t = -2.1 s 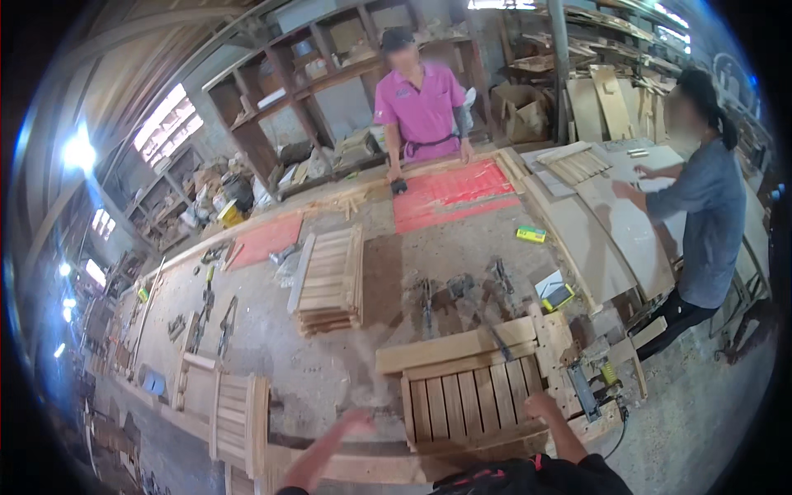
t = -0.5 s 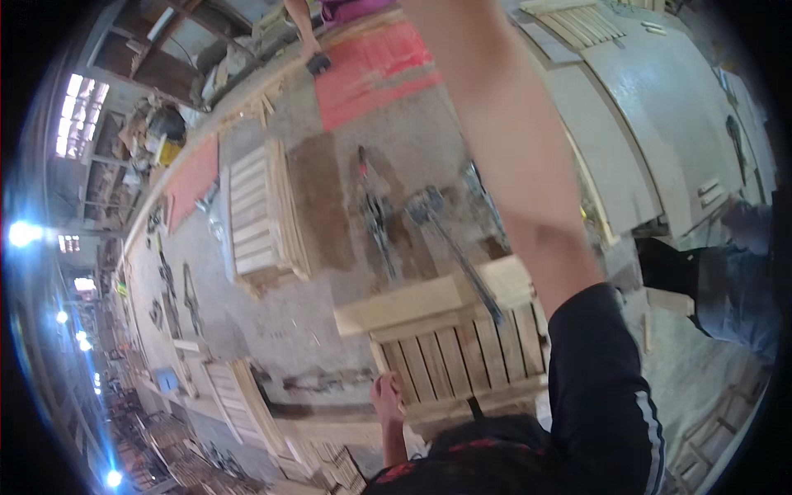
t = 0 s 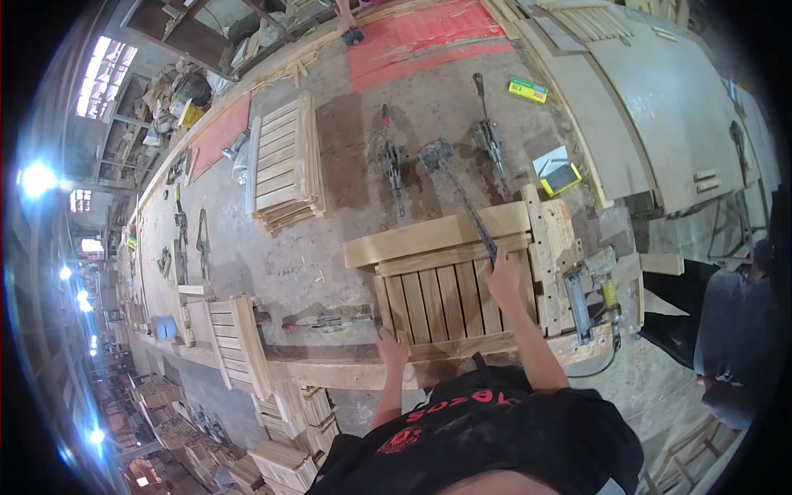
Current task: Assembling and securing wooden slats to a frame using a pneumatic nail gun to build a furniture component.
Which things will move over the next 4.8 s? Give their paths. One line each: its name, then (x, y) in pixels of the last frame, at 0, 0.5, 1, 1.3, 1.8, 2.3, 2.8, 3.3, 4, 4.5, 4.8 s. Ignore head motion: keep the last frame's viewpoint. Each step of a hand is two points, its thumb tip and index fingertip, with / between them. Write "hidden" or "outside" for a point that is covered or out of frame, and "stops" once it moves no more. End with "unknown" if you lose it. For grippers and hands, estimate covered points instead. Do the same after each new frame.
slatted wooden panel: (454, 301) (454, 301) (455, 298) (454, 322) (558, 342) (480, 390) (467, 358) (471, 352) (438, 337) (447, 347) (455, 342)
long-handled dark mallet: (462, 200) (437, 142) stops
left hand: (399, 338)/(381, 332) (394, 324)/(377, 317) (410, 308)/(388, 302) (418, 319)/(422, 326) (447, 323)/(462, 312) (332, 375)/(325, 340) (353, 367)/(340, 344) (324, 353)/(328, 338) (315, 353)/(310, 334) (337, 362)/(344, 359) (343, 352)/(349, 337)
right hand: (485, 263)/(499, 248) (471, 196)/(482, 180) (457, 241)/(471, 218) (471, 317)/(479, 310) (642, 416)/(649, 373) (663, 396)/(665, 344) (622, 354)/(613, 307) (599, 352)/(598, 316) (583, 343)/(570, 308) (604, 330)/(586, 301) (600, 325)/(585, 304)

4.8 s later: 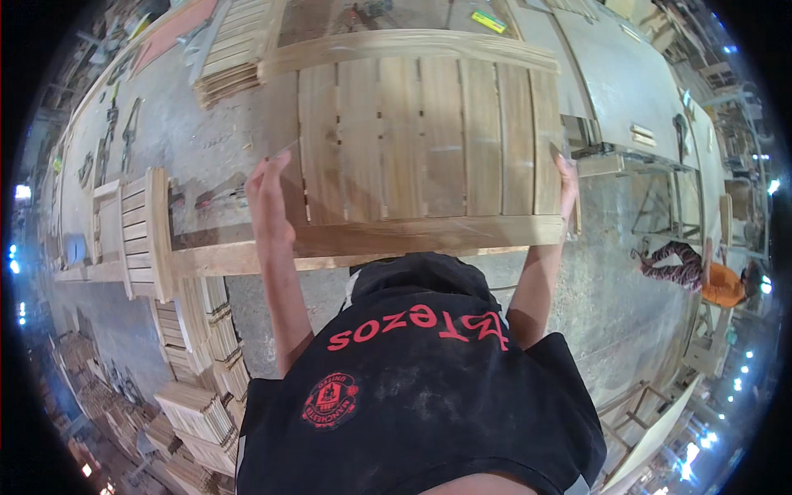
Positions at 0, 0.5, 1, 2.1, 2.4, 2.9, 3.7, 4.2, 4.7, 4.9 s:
slatted wooden panel: (415, 142) (357, 214) (242, 351) (82, 355) (61, 348) (75, 334) (96, 326) (72, 326) (79, 305) (84, 300)
left hand: (278, 156)/(285, 153) (280, 258)/(287, 264) (237, 403)/(244, 393) (207, 430)/(212, 427) (197, 416)/(204, 414) (170, 391)/(175, 407) (148, 377)/(155, 387) (138, 360)/(146, 364) (103, 355)/(108, 357) (83, 353)/(85, 351)
right hand: (562, 155)/(543, 142) (449, 127)/(432, 122) (280, 271)/(268, 257) (79, 351)/(71, 343) (55, 347)/(51, 339) (63, 325)/(61, 323) (92, 317)/(93, 316) (69, 318)/(70, 319) (76, 302)/(77, 297) (83, 298)/(84, 293)

